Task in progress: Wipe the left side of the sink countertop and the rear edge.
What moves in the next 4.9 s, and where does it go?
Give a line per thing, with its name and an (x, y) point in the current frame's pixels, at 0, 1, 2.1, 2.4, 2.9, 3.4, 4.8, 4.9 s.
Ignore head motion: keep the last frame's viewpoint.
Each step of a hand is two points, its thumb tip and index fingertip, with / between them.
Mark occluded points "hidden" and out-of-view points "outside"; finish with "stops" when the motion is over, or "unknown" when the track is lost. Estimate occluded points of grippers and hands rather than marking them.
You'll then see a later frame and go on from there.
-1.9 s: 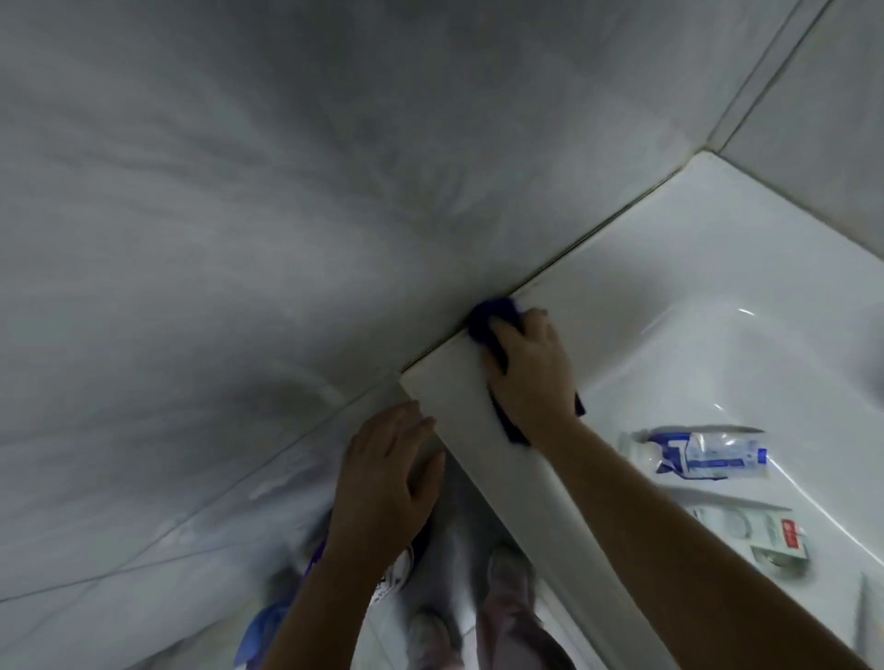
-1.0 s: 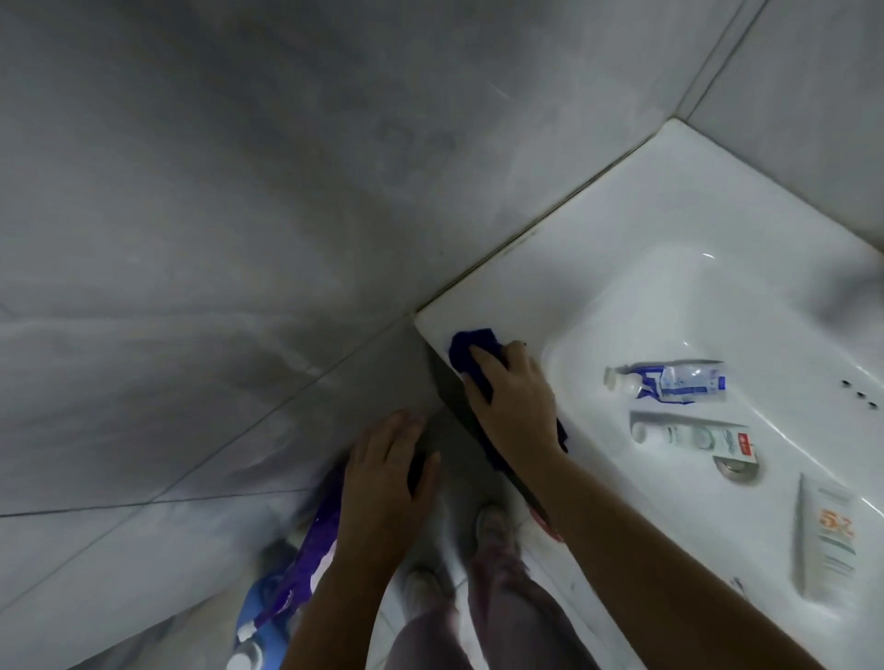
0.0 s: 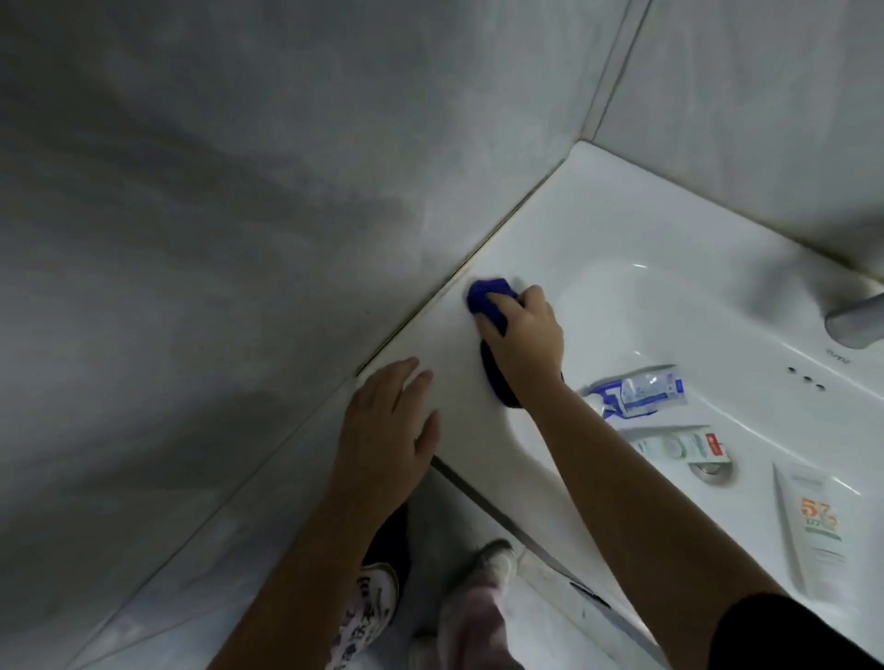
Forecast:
blue cleaning cloth: (495, 325) (762, 308) (686, 260) (566, 220) (476, 332) (423, 399) outside outside
left hand: (433, 407)/(425, 377) (543, 288)/(536, 267) (544, 285)/(537, 266) (545, 287)/(539, 265) (480, 340)/(473, 321) (396, 414)/(390, 384) outside/(750, 668) outside
right hand: (483, 314)/(496, 292) (751, 300)/(771, 298) (688, 242)/(700, 238) (561, 204)/(566, 191) (469, 326)/(470, 315) (416, 390)/(429, 373) outside outside

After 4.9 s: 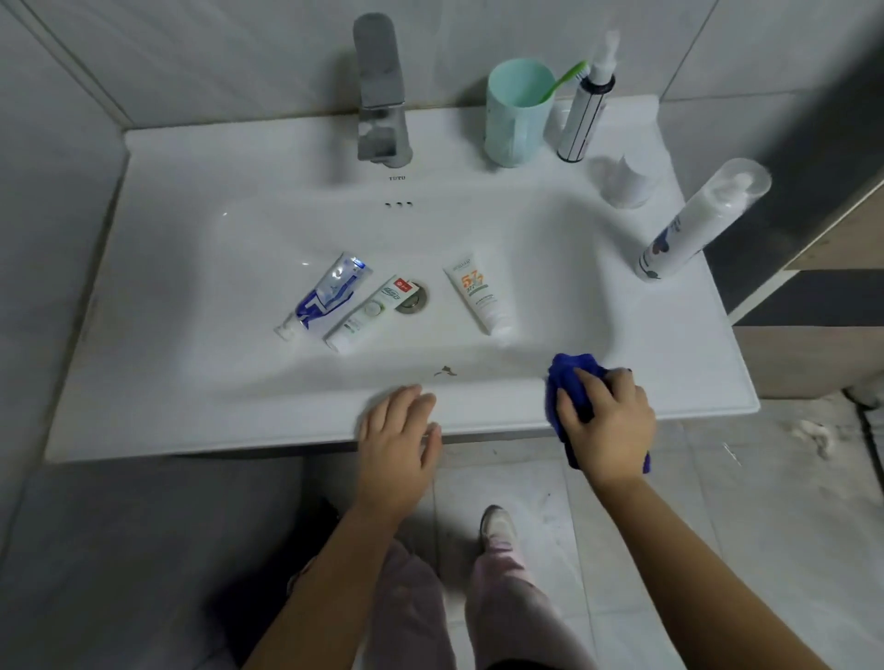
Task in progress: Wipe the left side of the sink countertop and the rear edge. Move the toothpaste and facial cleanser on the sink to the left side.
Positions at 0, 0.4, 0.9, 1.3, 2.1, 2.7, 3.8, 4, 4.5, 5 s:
blue cleaning cloth: (573, 397) (583, 399) (422, 305) (378, 289) (271, 242) (346, 264) (342, 223) (337, 208) (361, 226) (516, 266)
crumpled blue toothpaste tube: (325, 296) (325, 296) (325, 296) (331, 290) (142, 200) (137, 212) stops
white and green toothpaste tube with red label: (372, 312) (372, 312) (372, 312) (372, 312) (372, 312) (372, 312) (263, 188) (264, 142) (288, 155) (284, 157)
left hand: (433, 427)/(432, 403) (437, 422)/(430, 399) (305, 322)/(300, 315) (311, 328)/(311, 327) (123, 242)/(133, 243) (263, 270)/(262, 261) (236, 190)/(232, 166) (238, 151)/(231, 125) (263, 169)/(250, 148) (446, 286)/(436, 272)
right hand: (566, 390)/(574, 381) (574, 395)/(578, 380) (411, 283)/(408, 265) (371, 268)/(372, 254) (264, 221)/(252, 212) (347, 241)/(334, 229) (340, 199)/(329, 185) (338, 187)/(324, 168) (357, 200)/(354, 200) (523, 244)/(517, 228)

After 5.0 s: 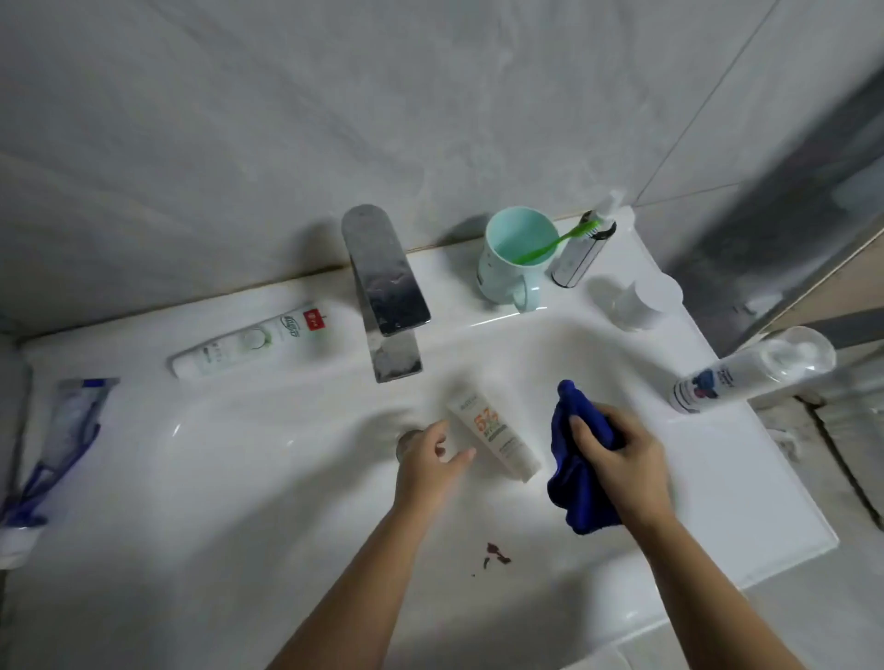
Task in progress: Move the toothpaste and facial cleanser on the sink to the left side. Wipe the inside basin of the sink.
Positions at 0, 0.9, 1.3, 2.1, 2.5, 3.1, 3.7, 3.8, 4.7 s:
blue cleaning cloth: (577, 459) (597, 472) (430, 537) (375, 552) (604, 563) (612, 530) (514, 532) (462, 569) (454, 574)
white facial cleanser tube with orange print: (495, 432) (481, 430) (271, 521) (74, 621) (49, 647) stops
left hand: (472, 452)/(451, 429) (502, 451)/(469, 413) (287, 583)/(244, 527) outside (380, 647)/(368, 629) (381, 645)/(371, 649) stops
right hand: (573, 423)/(570, 416) (585, 438)/(586, 430) (408, 503)/(401, 507) (344, 522)/(336, 527) (573, 529)/(567, 518) (572, 519)/(566, 497) (486, 521)/(482, 499) (434, 566)/(430, 543) (435, 576)/(424, 547)

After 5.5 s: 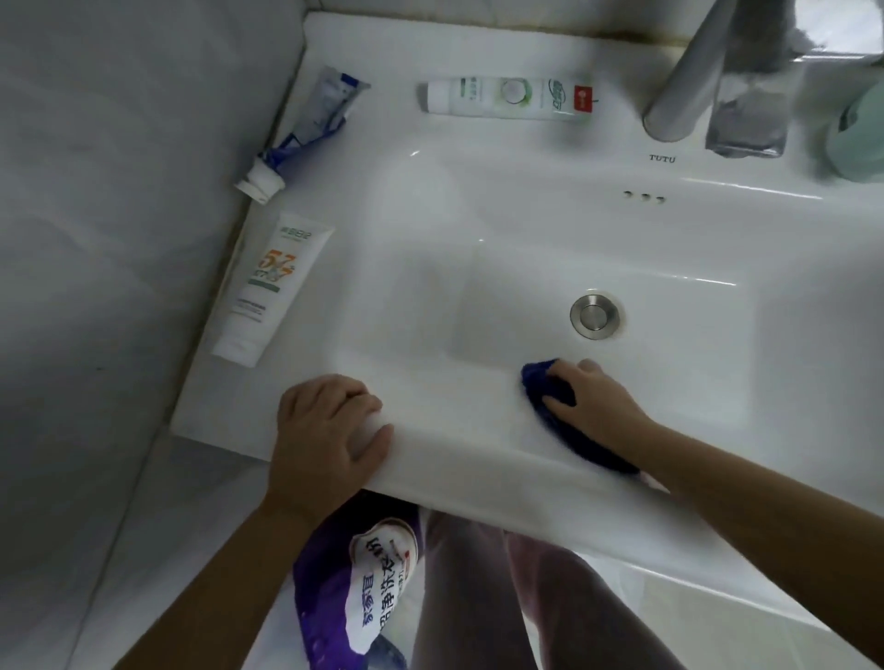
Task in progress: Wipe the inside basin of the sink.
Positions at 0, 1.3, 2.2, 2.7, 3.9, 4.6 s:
blue cleaning cloth: (562, 414) (403, 272) (373, 412) (437, 249) (474, 245) (486, 258)
left hand: (383, 420)/(370, 408) (306, 287)/(311, 269) (286, 390)/(288, 369) (355, 241)/(350, 216) stops
right hand: (545, 391)/(547, 365) (396, 252)/(408, 233) (353, 414)/(356, 371) (429, 234)/(445, 216) (491, 227)/(507, 218) (477, 253)/(497, 237)

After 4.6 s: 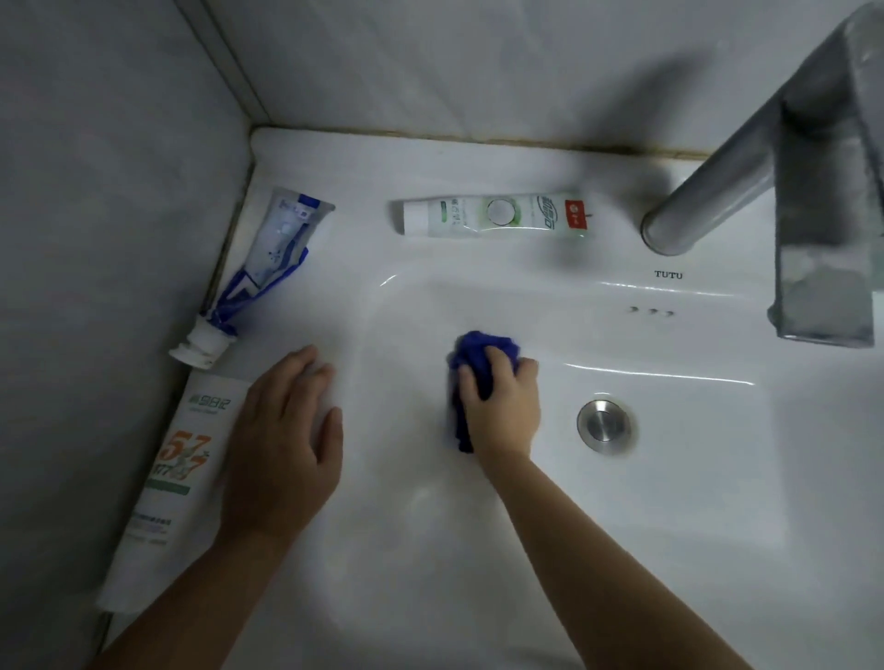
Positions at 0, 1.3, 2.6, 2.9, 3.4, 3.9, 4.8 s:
blue cleaning cloth: (478, 373) (477, 505) (586, 434) (654, 500) (746, 500) (654, 564) (434, 347)
left hand: (331, 399)/(322, 368) (327, 408)/(325, 369) (504, 434)/(480, 384) (574, 477)/(554, 379) (557, 502)/(537, 404) (556, 473)/(523, 413) (359, 358)/(348, 304)
right hand: (468, 369)/(487, 347) (471, 501)/(461, 464) (583, 441)/(578, 407) (648, 502)/(644, 469) (743, 500)/(739, 472) (632, 563)/(621, 514) (431, 349)/(447, 323)

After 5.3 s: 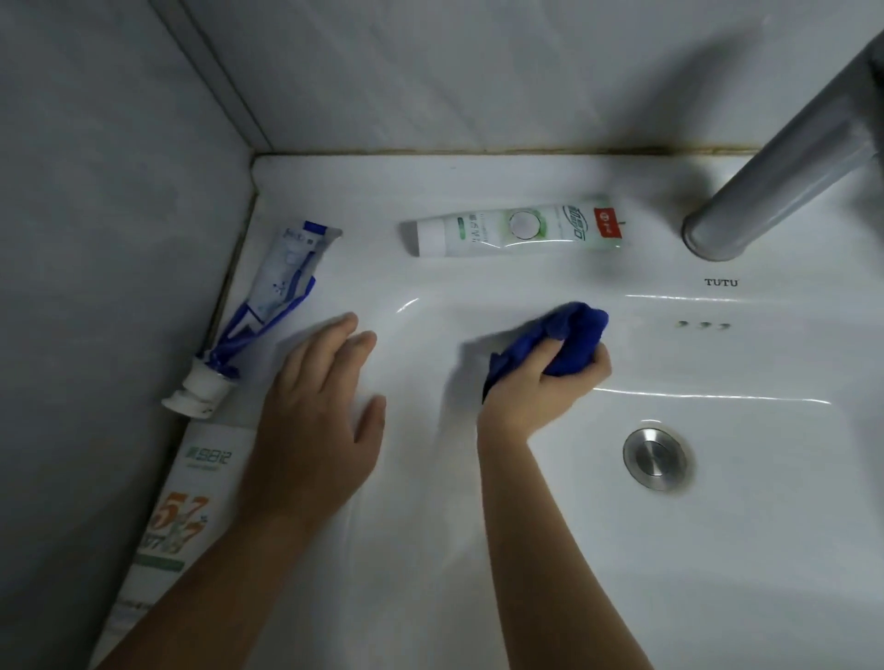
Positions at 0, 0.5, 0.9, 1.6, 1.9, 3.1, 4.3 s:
blue cleaning cloth: (550, 343) (643, 355) (671, 370) outside outside (871, 413) outside
left hand: (375, 390)/(364, 333) (375, 392)/(366, 335) (378, 392)/(362, 337) (661, 358)/(629, 304) (651, 362)/(602, 314) (576, 535)/(534, 457) outside
right hand: (550, 329)/(570, 331) (671, 352)/(685, 349) (684, 375)/(694, 371) (859, 340)/outside outside (867, 450)/(865, 406) outside

